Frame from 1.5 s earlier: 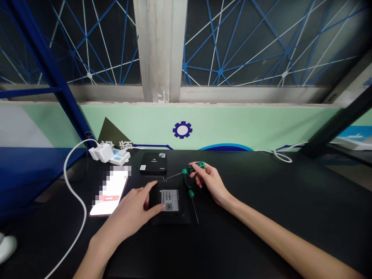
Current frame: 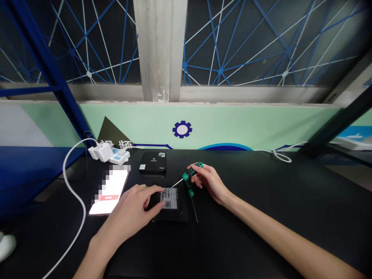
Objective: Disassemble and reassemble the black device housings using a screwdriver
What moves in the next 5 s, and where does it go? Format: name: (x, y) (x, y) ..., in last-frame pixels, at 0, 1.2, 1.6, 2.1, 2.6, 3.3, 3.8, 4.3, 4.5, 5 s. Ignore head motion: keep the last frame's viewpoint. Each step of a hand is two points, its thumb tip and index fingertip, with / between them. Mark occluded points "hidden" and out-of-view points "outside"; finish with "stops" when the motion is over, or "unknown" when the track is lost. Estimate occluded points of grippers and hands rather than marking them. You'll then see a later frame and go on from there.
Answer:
left hand: (163, 200)/(163, 190) (161, 200)/(164, 197) (163, 202)/(157, 182) (162, 201)/(156, 180) stops

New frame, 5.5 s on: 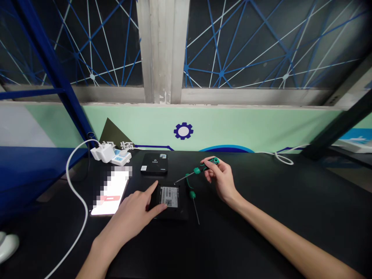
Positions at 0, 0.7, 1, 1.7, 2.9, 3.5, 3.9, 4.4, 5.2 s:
green and black screwdriver: (199, 169) (202, 170) (203, 170) (186, 178) (195, 181) (199, 181) (195, 174) (192, 171) (198, 171)
left hand: (164, 202)/(156, 181) (164, 201)/(156, 181) (164, 199)/(155, 180) (161, 196)/(154, 178) (158, 195)/(154, 178) (160, 196)/(154, 179) (154, 190)/(149, 186) (159, 195)/(155, 184) (158, 196)/(158, 180)
right hand: (205, 160)/(202, 163) (205, 161)/(206, 164) (206, 160)/(207, 164) (191, 173)/(187, 172) (201, 175)/(197, 174) (202, 171)/(199, 173) (200, 167)/(198, 168) (197, 165)/(196, 165) (202, 166)/(201, 166)

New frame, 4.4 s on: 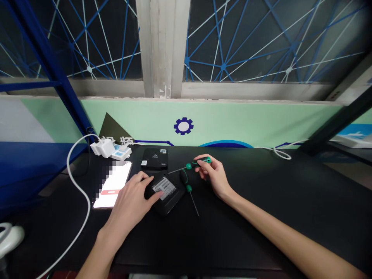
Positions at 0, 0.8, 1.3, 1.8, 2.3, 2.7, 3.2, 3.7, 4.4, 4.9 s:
green and black screwdriver: (192, 165) (198, 165) (190, 161) (181, 158) (183, 158) (183, 160) (182, 158) stops
right hand: (197, 160)/(196, 160) (202, 160)/(201, 161) (189, 162)/(185, 157) (176, 164)/(174, 161) (179, 165)/(174, 161) (178, 167)/(173, 162) (178, 166)/(174, 162) (175, 169)/(174, 166) (174, 171)/(182, 173) (176, 169)/(175, 173)

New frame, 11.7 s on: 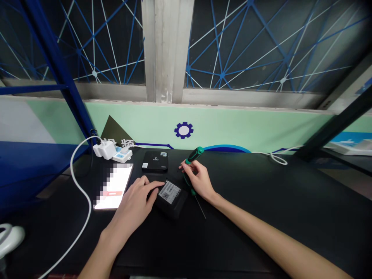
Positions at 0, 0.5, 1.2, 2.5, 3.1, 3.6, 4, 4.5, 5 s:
green and black screwdriver: (191, 159) (192, 158) (190, 158) (185, 160) stops
left hand: (156, 188)/(163, 183) (159, 188)/(162, 192) (157, 190)/(160, 180) (157, 189)/(157, 177) stops
right hand: (182, 164)/(181, 166) (183, 163)/(182, 167) (183, 167)/(183, 174) (178, 168)/(181, 175) stops

